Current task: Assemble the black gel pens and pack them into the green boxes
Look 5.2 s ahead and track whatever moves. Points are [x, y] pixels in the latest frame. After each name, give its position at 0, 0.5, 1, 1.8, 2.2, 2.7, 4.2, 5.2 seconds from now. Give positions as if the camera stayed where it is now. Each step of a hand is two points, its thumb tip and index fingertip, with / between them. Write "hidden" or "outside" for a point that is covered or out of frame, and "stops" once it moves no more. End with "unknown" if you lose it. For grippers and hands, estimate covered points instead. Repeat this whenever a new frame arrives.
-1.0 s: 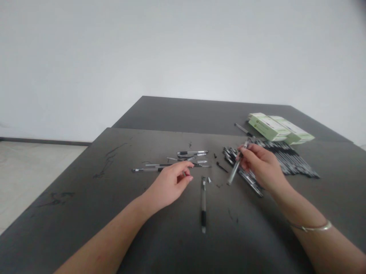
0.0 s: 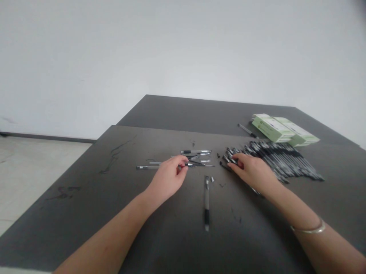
clear pen barrel with black grip: [196, 152] [196, 152] [196, 152] [196, 152] [194, 151] [193, 157] [196, 159] [176, 152]
clear pen barrel with black grip: [154, 167] [154, 167] [154, 167] [154, 167] [154, 167] [154, 167] [144, 177] [151, 209]
black ink refill: hidden hidden hidden hidden hidden hidden [220, 174] [217, 162]
left hand: [186, 167]/[189, 164] [172, 159]/[177, 151] [170, 159]/[175, 151] [170, 161]/[175, 158] [170, 160]/[175, 155] [187, 161]/[191, 157] [191, 165]/[194, 162] [186, 156]/[186, 157]
right hand: [230, 164]/[232, 161] [194, 165]/[190, 164] [192, 167]/[191, 167] [199, 149]/[194, 151] [196, 150]/[195, 150] [195, 157]/[191, 156] [214, 170]/[216, 172] [220, 161]/[211, 161]

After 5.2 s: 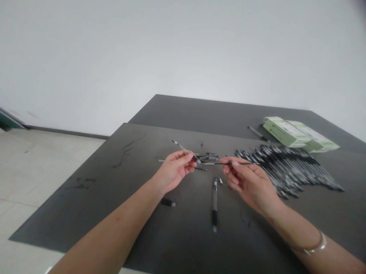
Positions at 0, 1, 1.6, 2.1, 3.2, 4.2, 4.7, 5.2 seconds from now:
clear pen barrel with black grip: [186, 151] [185, 152] [183, 152] [186, 157] [203, 170] stops
left hand: [195, 156]/[195, 156] [194, 155]/[194, 155] [193, 155]/[193, 154] [198, 162]/[197, 156] [208, 171]/[210, 171] [205, 169]/[207, 169] [206, 171]/[208, 172] [206, 172]/[207, 172]
right hand: [231, 162]/[221, 161] [239, 162]/[229, 159] [239, 162]/[228, 158] [235, 161]/[225, 158] [227, 161]/[220, 160] [236, 161]/[235, 161] [232, 166]/[228, 161] [230, 170]/[224, 166]

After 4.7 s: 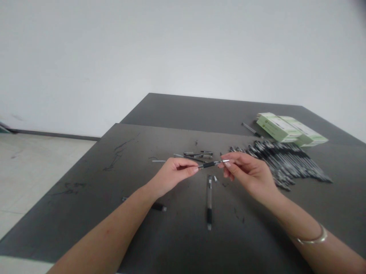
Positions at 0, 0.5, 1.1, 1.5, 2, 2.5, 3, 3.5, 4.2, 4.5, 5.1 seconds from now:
clear pen barrel with black grip: [196, 167] [196, 169] [197, 170] [196, 169] [197, 170] [198, 171] [199, 174] [198, 172] [195, 166] [192, 163] [189, 158]
left hand: [200, 170]/[202, 171] [200, 171]/[202, 171] [200, 173]/[202, 173] [200, 172]/[202, 172] [200, 173]/[202, 173] [201, 175]/[202, 174] [202, 177]/[204, 176] [200, 176]/[202, 174] [198, 169]/[199, 170] [196, 165]/[197, 168] [191, 157]/[193, 164]
right hand: [225, 164]/[221, 159] [223, 168]/[218, 164] [220, 168]/[219, 177] [221, 169]/[217, 168] [220, 169]/[219, 177] [219, 169]/[222, 183] [219, 170]/[223, 183] [217, 172]/[220, 180] [229, 153]/[226, 161] [230, 154]/[228, 160] [215, 159]/[210, 157]

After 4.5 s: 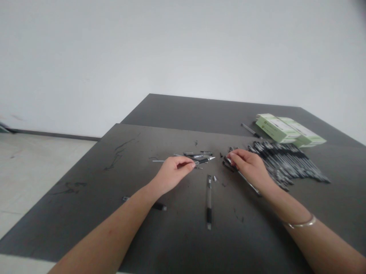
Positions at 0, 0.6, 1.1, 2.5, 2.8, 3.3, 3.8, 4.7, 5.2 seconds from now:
clear pen barrel with black grip: [192, 163] [188, 158] [188, 157] [197, 169] [198, 170] [201, 169] [239, 159] [248, 182] [250, 188]
pen cap with black clip: hidden hidden [209, 151] [219, 167] [219, 168] [221, 164] [252, 144] hidden hidden
left hand: [196, 165]/[197, 167] [191, 157]/[192, 164] [191, 157]/[193, 162] [199, 170]/[200, 173] [198, 172]/[201, 175] [201, 170]/[202, 175] [195, 164]/[198, 167] stops
right hand: [230, 154]/[227, 160] [214, 159]/[210, 157] [210, 154]/[207, 153] [218, 168]/[216, 167] [218, 169]/[216, 169] [217, 167]/[216, 165] [250, 144]/[248, 147] [231, 165]/[238, 167] [232, 163]/[229, 162]

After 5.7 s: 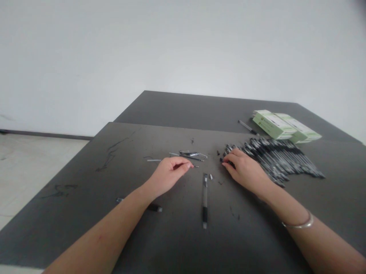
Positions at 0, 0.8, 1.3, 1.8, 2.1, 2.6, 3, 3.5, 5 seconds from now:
clear pen cap: hidden [202, 156] [208, 167] [209, 182] [211, 181] [214, 188] [213, 191] [214, 187] [211, 183]
black pen cap clip: hidden hidden hidden hidden hidden hidden hidden [223, 170] [218, 185]
left hand: [191, 166]/[194, 169] [190, 164]/[194, 168] [196, 167]/[200, 167] [209, 181]/[210, 185] [208, 184]/[210, 184] [215, 195]/[212, 192] [215, 198]/[212, 194] [214, 192]/[213, 192] [214, 190]/[215, 185]
right hand: [225, 162]/[224, 165] [206, 158]/[204, 156] [209, 170]/[205, 169] [215, 186]/[210, 182] [219, 185]/[216, 181] [218, 188]/[214, 185] [216, 187]/[214, 188] [229, 175]/[221, 165] [219, 190]/[218, 186]

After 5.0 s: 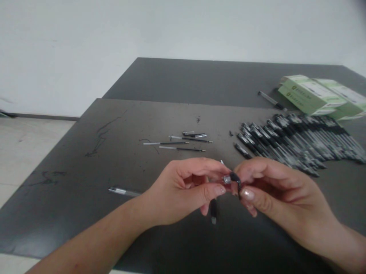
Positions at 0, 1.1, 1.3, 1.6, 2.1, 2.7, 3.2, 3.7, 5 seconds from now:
clear pen cap: [226, 180] [222, 175] [221, 176] [222, 176] [224, 180] [222, 181] [217, 177] [217, 175] [224, 150]
black pen cap clip: [237, 183] [226, 176] [225, 176] [225, 176] [226, 180] [225, 181] [219, 177] [219, 175] [224, 149]
left hand: [232, 191]/[232, 181] [227, 194]/[241, 169] [225, 193]/[235, 167] [226, 196]/[235, 167] [223, 198]/[238, 164] [224, 194]/[230, 176] [223, 190]/[225, 174] [222, 189]/[223, 169] [165, 127]/[172, 122]
right hand: [239, 190]/[238, 186] [228, 186]/[229, 188] [227, 186]/[228, 187] [226, 186]/[223, 187] [228, 183]/[227, 191] [227, 184]/[223, 191] [220, 184]/[223, 193] [218, 181]/[221, 190] [226, 155]/[225, 156]

